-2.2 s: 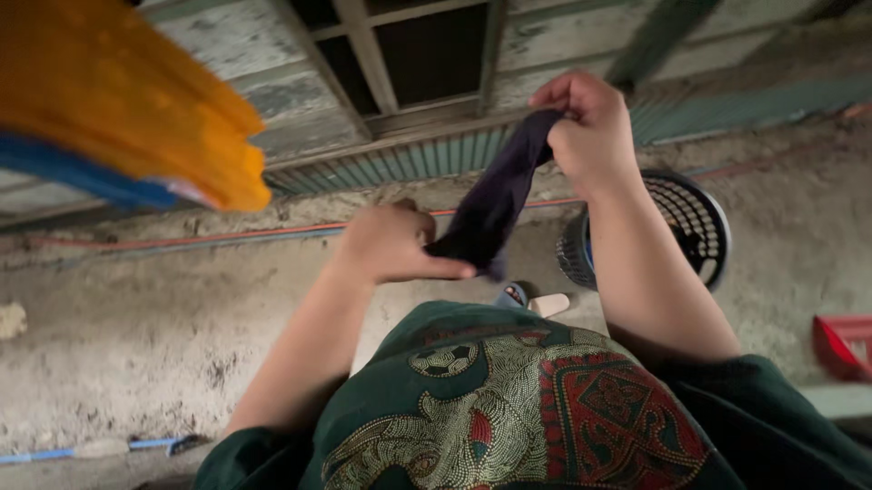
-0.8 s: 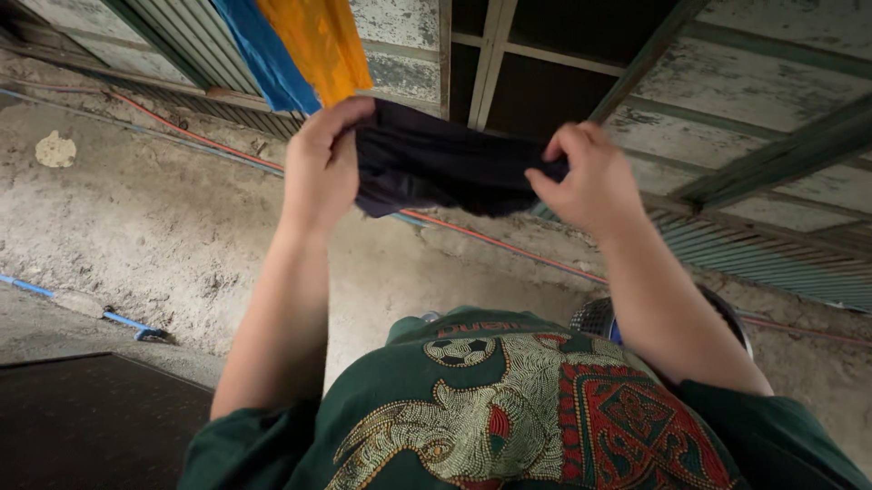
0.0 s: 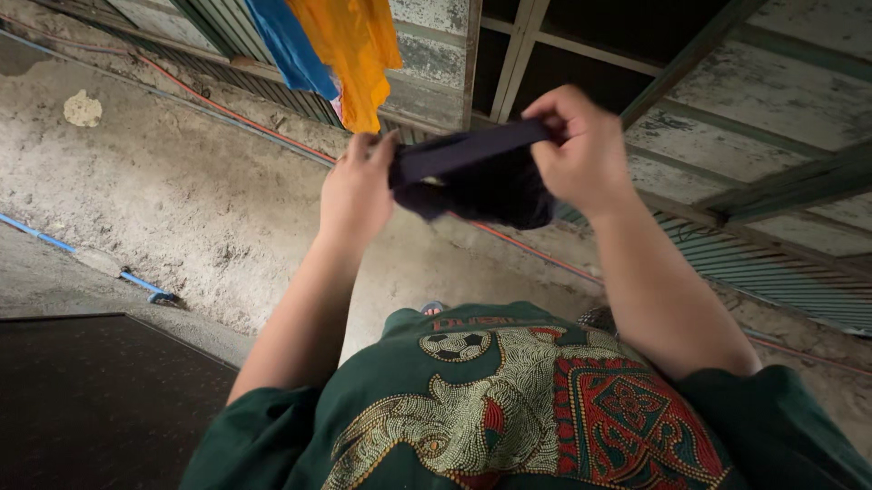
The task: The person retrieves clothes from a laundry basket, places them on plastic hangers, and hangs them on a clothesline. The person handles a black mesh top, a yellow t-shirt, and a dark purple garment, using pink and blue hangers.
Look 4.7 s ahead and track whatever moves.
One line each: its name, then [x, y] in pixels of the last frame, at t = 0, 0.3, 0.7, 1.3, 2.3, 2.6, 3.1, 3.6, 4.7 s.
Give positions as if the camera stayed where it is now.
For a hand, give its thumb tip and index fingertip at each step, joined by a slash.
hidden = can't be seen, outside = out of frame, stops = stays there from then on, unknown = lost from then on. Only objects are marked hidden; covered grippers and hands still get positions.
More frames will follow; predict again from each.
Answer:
dark purple underwear: [474, 174] [453, 163] [448, 186] [420, 161] [405, 221] [440, 212] [428, 217] [443, 175] [426, 178]
pink plastic hanger: hidden hidden hidden hidden outside outside outside outside [513, 73]
left hand: [380, 182]/[398, 133] [347, 170]/[357, 152] [306, 138]/[342, 130] [290, 168]/[302, 162] [429, 162]/[452, 150] [419, 157]/[448, 139] [419, 147]/[452, 122] [419, 119]/[451, 78] [390, 119]/[442, 78]
right hand: [540, 136]/[536, 120] [578, 134]/[572, 101] [581, 156]/[553, 145] [583, 162]/[566, 146] outside outside outside [631, 71]/[665, 22] [505, 161]/[486, 151]

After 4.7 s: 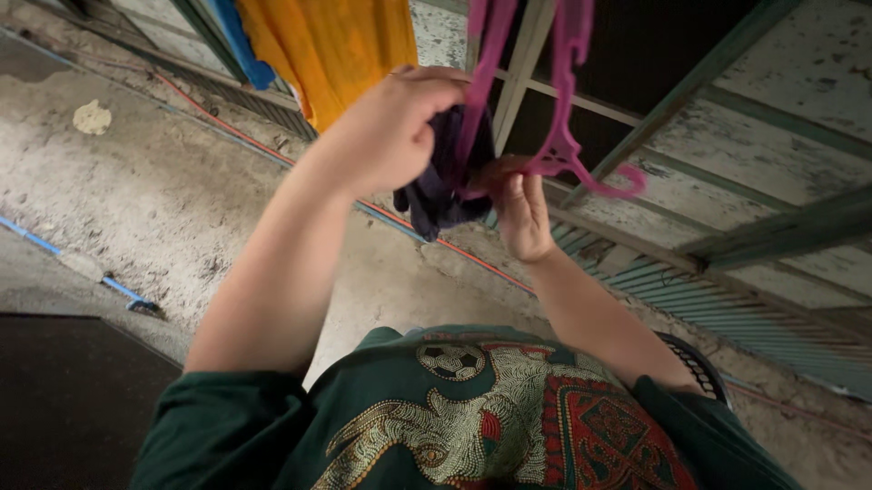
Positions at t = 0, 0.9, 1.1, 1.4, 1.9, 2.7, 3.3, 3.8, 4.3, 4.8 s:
dark purple underwear: [443, 184] [429, 191] [428, 200] [442, 197] [449, 171] [433, 192] [437, 176] [272, 177] [155, 189] outside
pink plastic hanger: [534, 102] [461, 162] [475, 156] [458, 166] [436, 127] [438, 123] [420, 126] [268, 134] outside outside
left hand: [421, 124]/[474, 94] [316, 187]/[365, 155] [338, 209]/[364, 183] [405, 182]/[390, 171] [377, 152]/[362, 140] [378, 139]/[364, 130] [367, 134]/[352, 124] [393, 177]/[359, 203] [69, 107]/[78, 122] outside
right hand: [516, 180]/[499, 168] [509, 185]/[509, 180] [515, 174]/[514, 167] [509, 176]/[508, 163] [519, 200]/[524, 182] [555, 150]/[552, 124] [522, 166]/[518, 125] [398, 201]/[404, 197] [131, 252]/[120, 135] [139, 131]/[164, 80]

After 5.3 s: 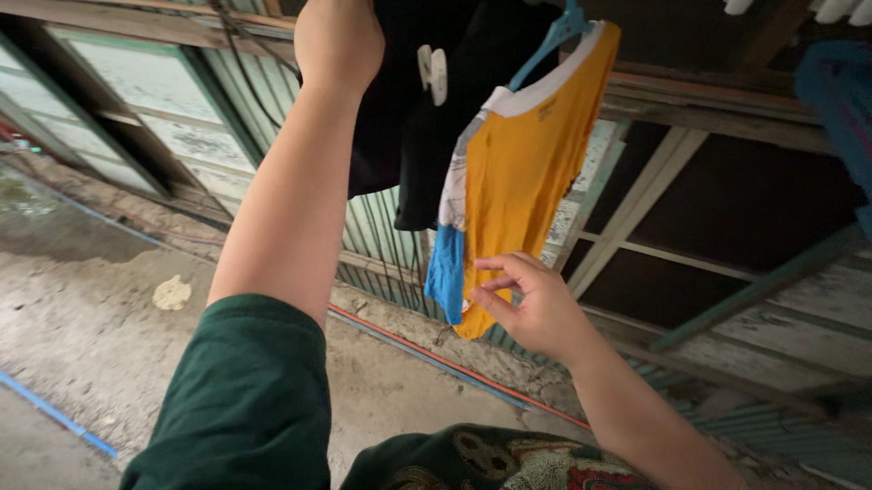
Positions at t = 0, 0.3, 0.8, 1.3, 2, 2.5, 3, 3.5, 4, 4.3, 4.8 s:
dark purple underwear: [379, 116] [370, 150] [337, 111] hidden hidden hidden hidden hidden hidden hidden hidden
left hand: [361, 3]/[360, 11] [380, 29]/[376, 12] [522, 246]/[521, 222] [679, 474]/[695, 453] outside outside outside outside outside outside [677, 336]/[701, 308]
right hand: [476, 296]/[479, 265] [472, 288]/[477, 259] [576, 313]/[582, 288] outside/[733, 469] outside outside outside outside outside outside outside

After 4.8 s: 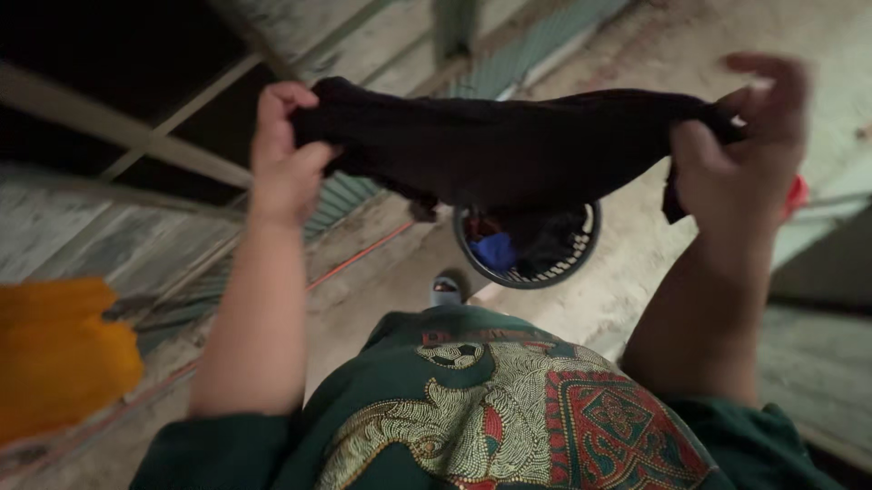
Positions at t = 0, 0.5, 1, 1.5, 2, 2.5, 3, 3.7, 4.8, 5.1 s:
black top: [504, 147] [433, 77] [474, 80] [446, 134] [422, 124] [426, 165] [441, 137] [447, 132] [433, 175] [441, 117]
left hand: [330, 151]/[308, 110] [256, 153]/[227, 125] [319, 216]/[281, 216] [280, 221]/[270, 222] [308, 249]/[301, 223] [242, 275]/[231, 257] [282, 293]/[281, 266] [290, 295]/[288, 253] [269, 289]/[277, 275] [269, 139]/[282, 110]
right hand: [690, 120]/[715, 81] outside outside [567, 41]/outside [549, 55]/[524, 18] [580, 61]/[544, 74] [567, 41]/[533, 28] [562, 17]/[520, 8] [589, 19]/[554, 43] [505, 19]/outside

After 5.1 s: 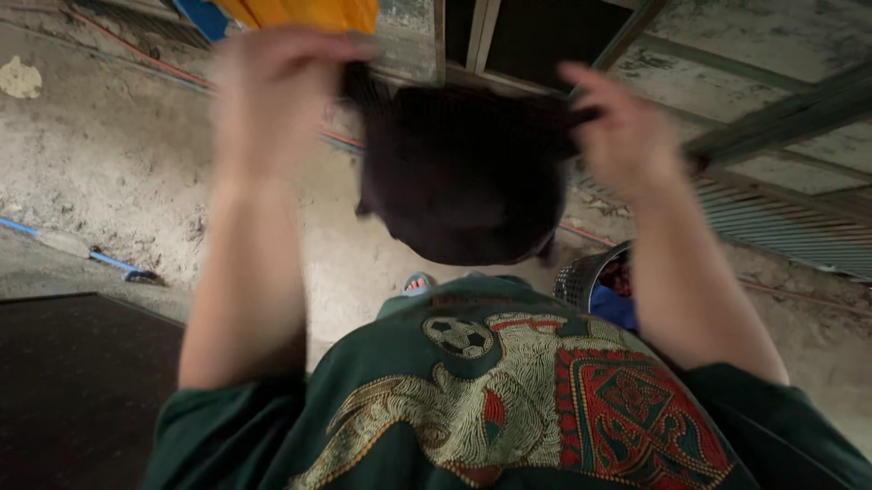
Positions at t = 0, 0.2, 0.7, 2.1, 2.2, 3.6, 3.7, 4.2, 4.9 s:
black top: [463, 174] [455, 206] [626, 154] [509, 216] [499, 200] [410, 235] [414, 232] [445, 180] [437, 184]
blue plastic hanger: hidden hidden hidden hidden hidden outside outside outside [621, 17]
left hand: [314, 68]/[345, 56] [458, 95]/[474, 54] [431, 172]/[443, 172] [510, 148]/[512, 128] [497, 131]/[507, 109] [416, 114]/[447, 87] [411, 115]/[444, 83] [402, 105]/[439, 56] [398, 100]/[446, 53]
right hand: [595, 136]/[584, 84] [487, 129]/[485, 90] [684, 114]/[672, 108] [535, 167]/[538, 138] [533, 175]/[528, 143] outside outside outside [497, 127]/[498, 94]

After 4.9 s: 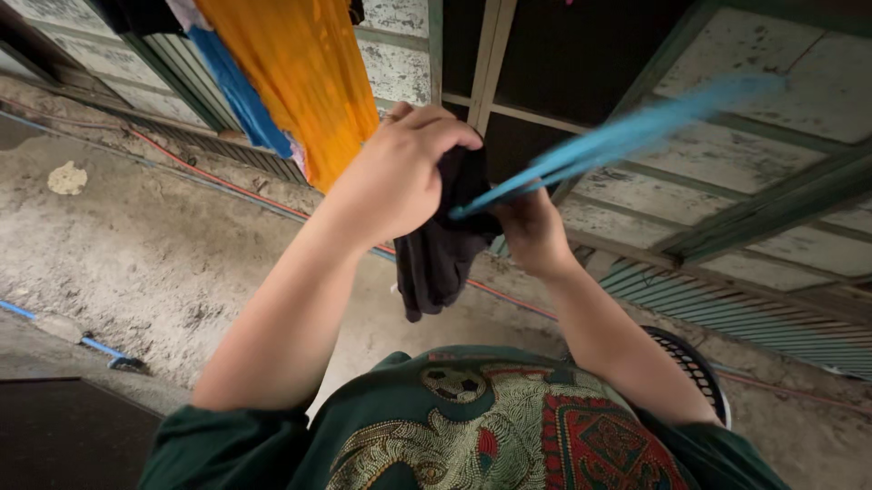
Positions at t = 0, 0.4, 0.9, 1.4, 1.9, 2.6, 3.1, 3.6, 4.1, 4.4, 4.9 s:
black top: [444, 245] [452, 251] [450, 252] [463, 247] [467, 249] [463, 250] [463, 238] [477, 275] [499, 277] [501, 255] [465, 249]
blue plastic hanger: [613, 143] [509, 173] [521, 189] [521, 195] [517, 196] [543, 189] [560, 191] [511, 218] [497, 206] [491, 212] [444, 194]
left hand: [424, 171]/[466, 144] [411, 171]/[435, 150] [383, 193]/[423, 171] [374, 203]/[420, 181] [398, 198]/[407, 140] [368, 185]/[365, 198] [359, 187]/[361, 180] [468, 224]/[454, 206] [454, 213]/[446, 205] [453, 221]/[442, 215] [410, 200]/[393, 194]
right hand: [505, 210]/[509, 183] [551, 232]/[545, 208] [564, 218]/[573, 212] [576, 220]/[570, 207] [575, 208]/[571, 201] [597, 209]/[584, 190] [611, 209]/[605, 197] [577, 230]/[566, 213] [606, 213]/[602, 213] [629, 204]/[628, 213] [597, 217]/[596, 212]

